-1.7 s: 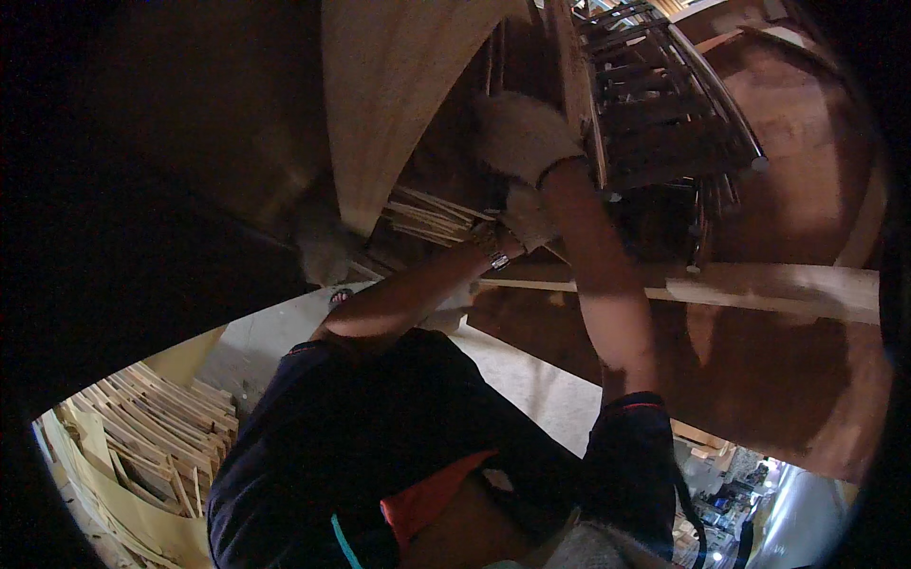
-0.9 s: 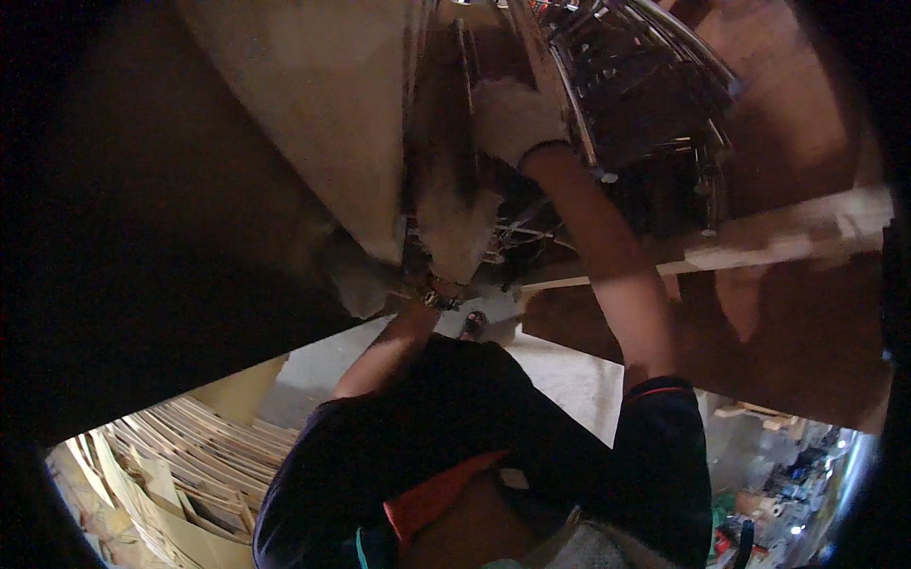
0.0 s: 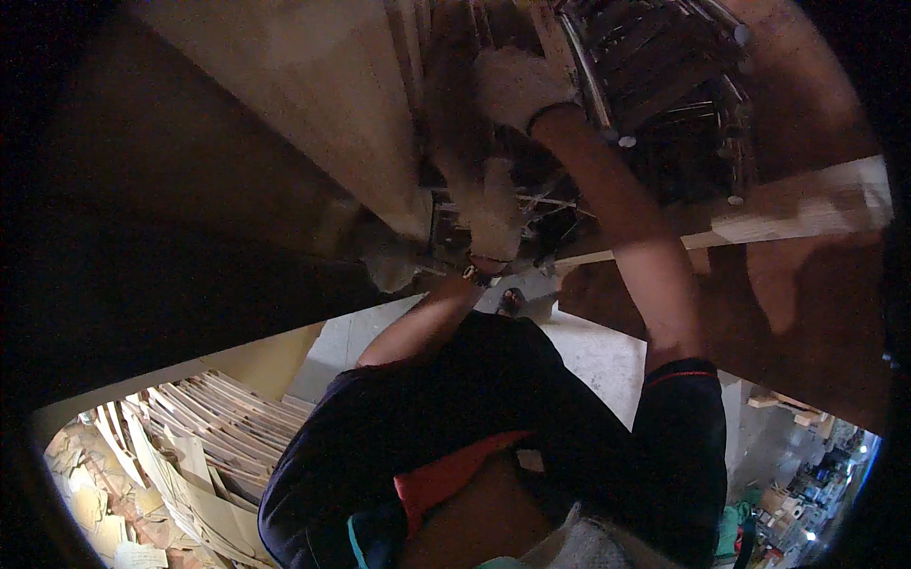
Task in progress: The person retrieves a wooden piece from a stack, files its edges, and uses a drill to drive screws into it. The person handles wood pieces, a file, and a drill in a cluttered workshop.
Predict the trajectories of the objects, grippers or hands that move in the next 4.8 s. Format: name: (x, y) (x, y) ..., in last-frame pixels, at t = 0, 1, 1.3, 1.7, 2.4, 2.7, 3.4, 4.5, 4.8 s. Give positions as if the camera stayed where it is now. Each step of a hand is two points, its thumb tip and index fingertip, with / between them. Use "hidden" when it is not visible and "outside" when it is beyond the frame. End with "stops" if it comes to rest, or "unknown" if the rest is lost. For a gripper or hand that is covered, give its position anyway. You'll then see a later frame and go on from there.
thick pale-edged wooden board: (549, 38) (542, 19) (538, 10) outside outside (552, 5) (571, 10) (556, 33) (556, 33)
thin rounded brown plywood piece: (453, 100) (454, 95) (482, 37) (444, 94) (433, 38) (433, 38) (433, 38) (449, 59) (454, 85)
left hand: (497, 162)/(451, 136) (512, 141)/(482, 126) (568, 159)/(550, 137) (465, 151)/(451, 128) (490, 78)/(488, 67) (504, 56)/(517, 43) (581, 37)/(543, 47) (621, 169)/(605, 98) (458, 190)/(451, 168)
right hand: (482, 82)/(487, 82) (478, 64)/(490, 58) (477, 74)/(490, 61) (495, 35)/(496, 15) (497, 46)/(504, 25) (496, 87)/(501, 48) (475, 161)/(494, 136) (458, 111)/(480, 85) (456, 112)/(478, 86)

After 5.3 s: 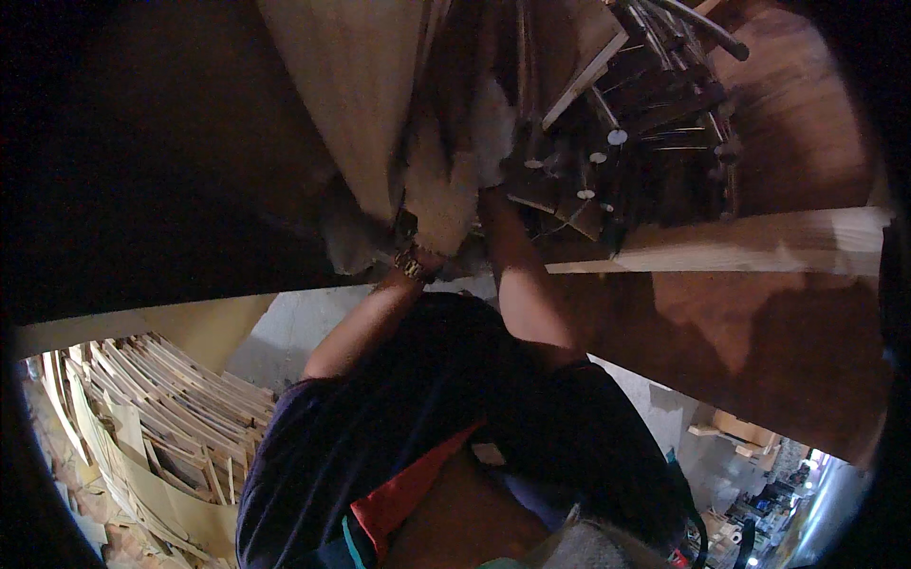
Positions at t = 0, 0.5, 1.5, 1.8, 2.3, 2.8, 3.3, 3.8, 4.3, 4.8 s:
thin rounded brown plywood piece: (455, 71) (459, 58) (474, 40) (495, 32) (453, 89) (450, 90) (470, 44) (485, 37) (511, 68) (535, 53)
left hand: (458, 146)/(430, 107) (464, 130)/(437, 103) (454, 84)/(465, 71) (493, 110)/(494, 90) (509, 129)/(507, 108) (463, 142)/(445, 123) (479, 82)/(458, 69) (509, 85)/(496, 69) (539, 118)/(528, 105) (576, 109)/(533, 88)
right hand: (449, 90)/(459, 87) (466, 93)/(459, 87) (466, 97)/(486, 76) (477, 153)/(489, 119) (477, 76)/(464, 49) (503, 74)/(495, 69) (479, 80)/(466, 71) outside (543, 12)/outside outside

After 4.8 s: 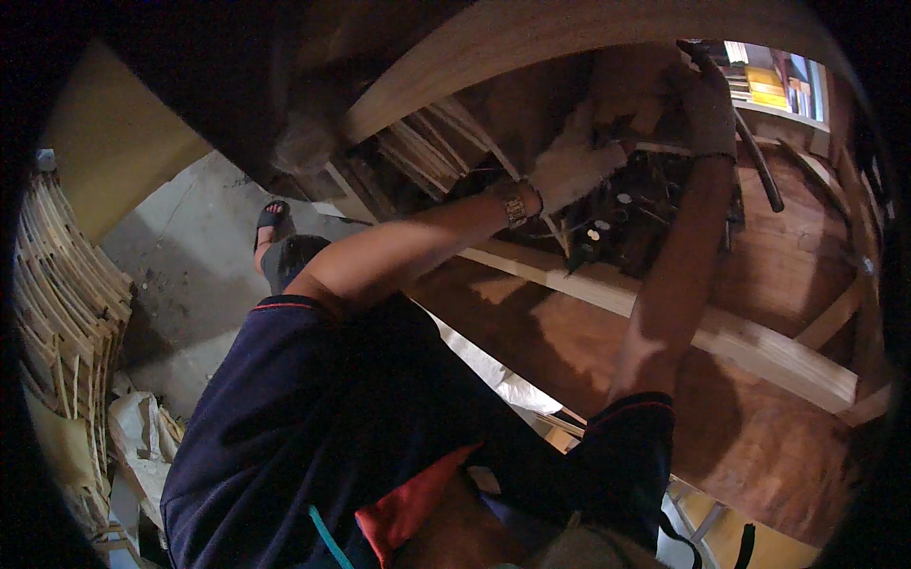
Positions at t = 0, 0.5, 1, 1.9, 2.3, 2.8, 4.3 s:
thin rounded brown plywood piece: (626, 85) (636, 74) (602, 63) (636, 77) (636, 77) (636, 77) hidden
left hand: (630, 150)/(593, 105) (619, 154)/(585, 112) (541, 128)/(540, 122) (518, 103)/(532, 93) (536, 110)/(546, 86) (502, 57)/(502, 63) (727, 184)/(734, 164)
right hand: (670, 65)/(674, 46) (662, 60)/(667, 40) (640, 53)/(665, 39) (573, 223)/(592, 227) (602, 197)/(604, 203) (593, 164)/(622, 191) (618, 200)/(644, 191)

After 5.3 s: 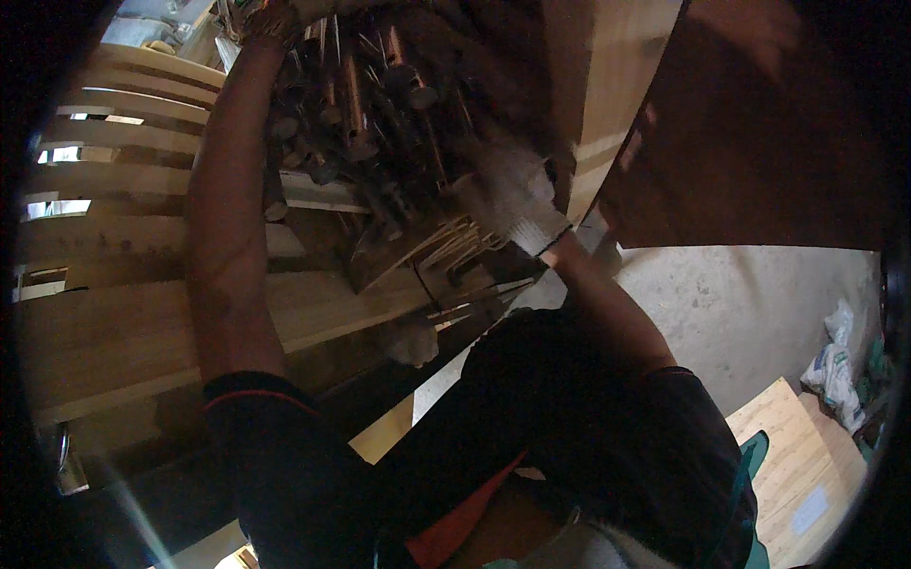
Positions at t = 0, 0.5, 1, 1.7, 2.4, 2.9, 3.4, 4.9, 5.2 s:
long flat metal file: hidden hidden hidden hidden hidden hidden hidden (609, 277) (578, 335)
left hand: outside (394, 12)/outside (417, 37)/(401, 21) (449, 63)/(432, 44) (465, 68)/(450, 47) (475, 70)/(460, 47) (486, 70)/(470, 47) (415, 60)/(383, 7) (535, 391)/(534, 376)
right hand: (458, 172)/(467, 117) (463, 37)/(478, 27) (486, 64)/(501, 56) (521, 66)/(537, 54) (526, 70)/(542, 54) (526, 72)/(541, 54) (520, 69)/(543, 50) (640, 354)/(642, 363) (633, 402)/(638, 401)

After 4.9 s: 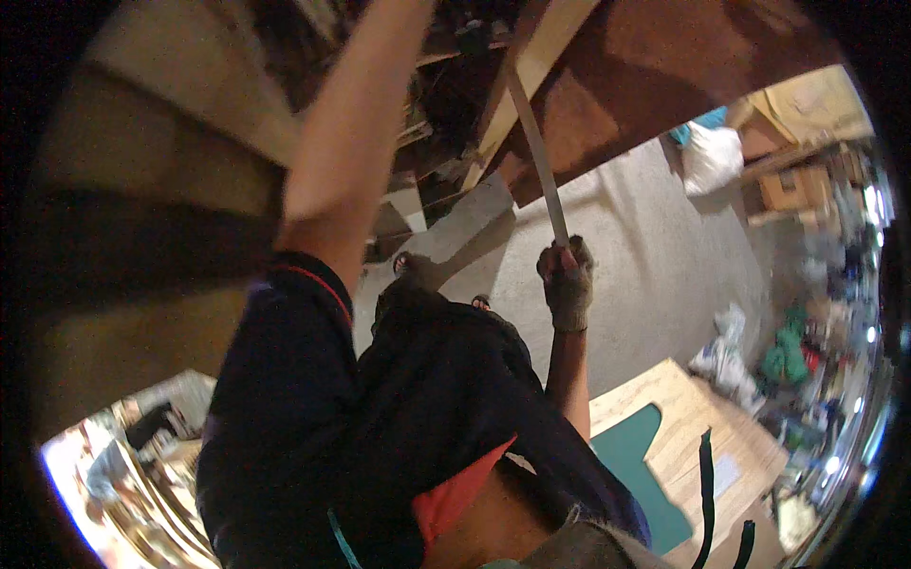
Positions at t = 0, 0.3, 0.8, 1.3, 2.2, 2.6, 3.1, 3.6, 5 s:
long flat metal file: (541, 164) (523, 280) (322, 548) outside (146, 522) (119, 489) (90, 448) (66, 412) (38, 360)
left hand: outside (456, 263)/(453, 254) (398, 403)/(406, 415) (296, 488)/(313, 493) (172, 466)/(176, 462) (146, 446)/(149, 446) (114, 411)/(117, 410) (95, 388)/(96, 389) (58, 345)/(60, 345)
right hand: (566, 241)/(565, 256) (555, 297)/(557, 302) (404, 403)/(415, 400) (308, 484)/(317, 480) (174, 457)/(181, 455) (143, 438)/(148, 438) (111, 413)/(116, 415) (85, 384)/(89, 385) (59, 345)/(61, 343)

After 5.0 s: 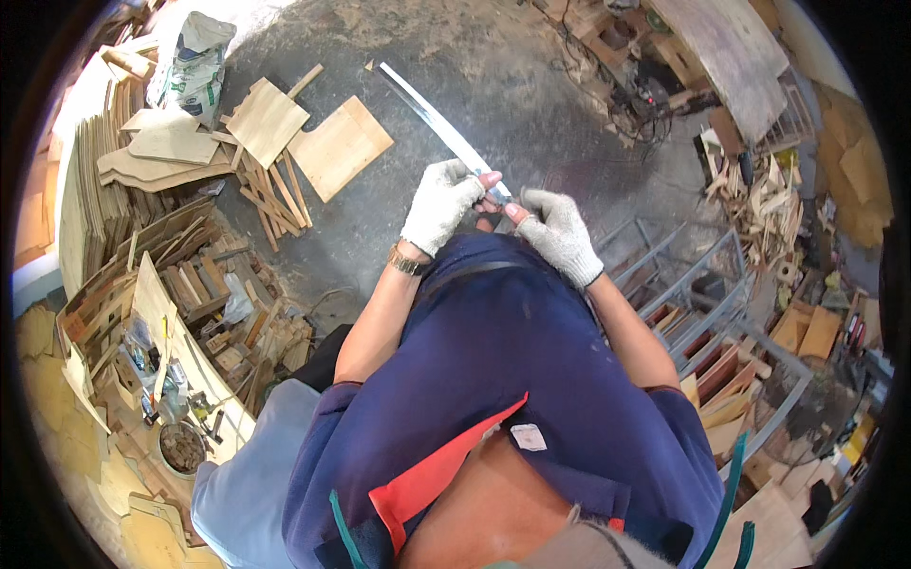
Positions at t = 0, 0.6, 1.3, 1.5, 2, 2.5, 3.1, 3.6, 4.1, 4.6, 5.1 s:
long flat metal file: (446, 132) outside outside hidden hidden outside hidden hidden hidden hidden hidden
left hand: (496, 178)/(492, 185) (436, 2)/(438, 10) outside outside outside outside outside outside outside outside outside
right hand: (507, 211)/(513, 211) (467, 26)/(469, 42) outside outside outside outside outside outside outside outside outside

